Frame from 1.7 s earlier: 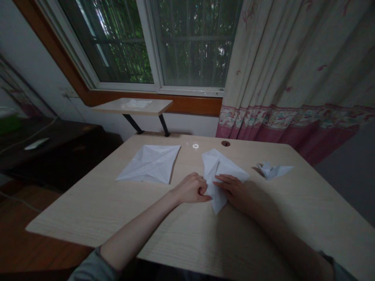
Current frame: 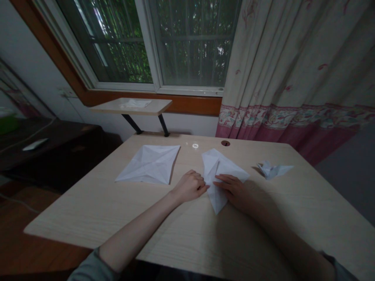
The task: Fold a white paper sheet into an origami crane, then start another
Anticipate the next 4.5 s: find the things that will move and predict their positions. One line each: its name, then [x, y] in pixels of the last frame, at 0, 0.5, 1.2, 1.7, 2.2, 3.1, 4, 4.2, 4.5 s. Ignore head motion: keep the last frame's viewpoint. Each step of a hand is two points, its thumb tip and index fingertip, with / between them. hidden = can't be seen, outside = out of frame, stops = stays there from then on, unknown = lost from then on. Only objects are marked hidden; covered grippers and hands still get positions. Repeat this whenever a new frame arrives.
white origami paper sheet: [220, 175] [220, 175] [219, 176] [218, 174] [215, 172] [215, 168] [215, 163] stops
left hand: [209, 187]/[200, 191] [204, 181]/[199, 186] [207, 184]/[205, 185] [212, 191]/[215, 187] [214, 193]/[211, 192] [214, 199]/[212, 181] [206, 177]/[206, 178] [201, 174]/[204, 175] [197, 173]/[201, 173]
right hand: [227, 189]/[214, 184] [227, 189]/[214, 185] [229, 186]/[218, 182] [229, 184]/[219, 177] [228, 183]/[219, 176] [230, 182]/[222, 176] [228, 180]/[225, 175] [231, 179]/[226, 176] [231, 176]/[230, 173]

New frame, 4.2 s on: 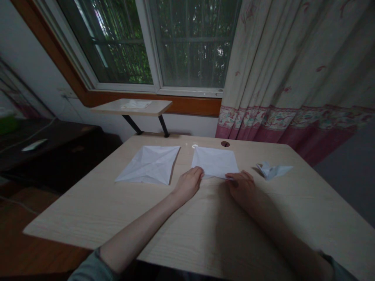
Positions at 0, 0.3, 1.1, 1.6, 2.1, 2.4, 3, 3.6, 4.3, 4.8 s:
white origami paper sheet: [215, 163] [216, 164] [216, 166] [213, 168] [214, 173] stops
left hand: [201, 175]/[204, 176] [197, 173]/[201, 174] [209, 184]/[207, 187] [214, 191]/[209, 188] [214, 191]/[210, 189] [212, 190]/[213, 187] [207, 191]/[220, 186] [208, 190]/[218, 187] stops
right hand: [231, 179]/[226, 177] [230, 176]/[230, 174] [232, 175]/[231, 172] [228, 177]/[226, 174] [226, 178]/[225, 174] [226, 180]/[225, 173] [227, 180]/[224, 172] [231, 179]/[226, 173] [233, 180]/[229, 183] [229, 181]/[232, 185]

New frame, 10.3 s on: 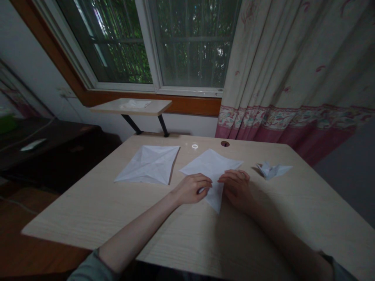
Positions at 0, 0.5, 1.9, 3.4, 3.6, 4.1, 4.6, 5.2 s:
left hand: [208, 189]/[214, 189] [215, 203]/[212, 186] [207, 186]/[214, 185] [210, 186]/[205, 184] [209, 185]/[206, 183] [205, 187]/[214, 187] [204, 185]/[211, 186] [204, 183]/[209, 182]
right hand: [229, 187]/[219, 182] [226, 180]/[223, 182] [226, 183]/[219, 173] [225, 189]/[220, 190] [224, 188]/[219, 187] [226, 187]/[218, 182] [226, 188]/[215, 184] [222, 190]/[211, 184]

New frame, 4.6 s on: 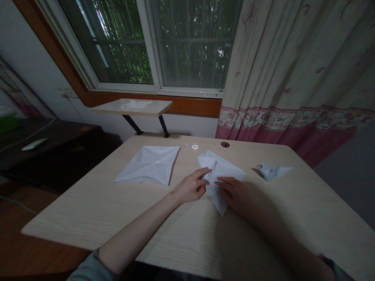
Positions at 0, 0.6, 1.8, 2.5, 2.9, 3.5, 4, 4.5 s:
left hand: [204, 186]/[210, 186] [204, 183]/[208, 182] [204, 185]/[203, 184] [207, 196]/[198, 196] [210, 203]/[199, 200] [212, 212]/[201, 205] [213, 214]/[202, 204] [208, 185]/[210, 185]

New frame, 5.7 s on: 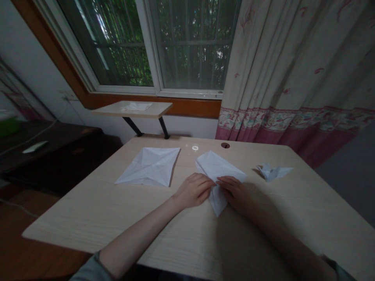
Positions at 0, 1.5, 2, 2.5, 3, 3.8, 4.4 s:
left hand: [210, 189]/[215, 187] [215, 197]/[211, 179] [214, 197]/[213, 187] [212, 190]/[212, 188] [208, 182]/[207, 182] [204, 176]/[204, 178] [208, 181]/[207, 180]
right hand: [225, 188]/[214, 182] [225, 188]/[216, 183] [223, 190]/[216, 184] [221, 193]/[215, 187] [225, 188]/[218, 184] [231, 176]/[234, 183] [231, 176]/[237, 169]

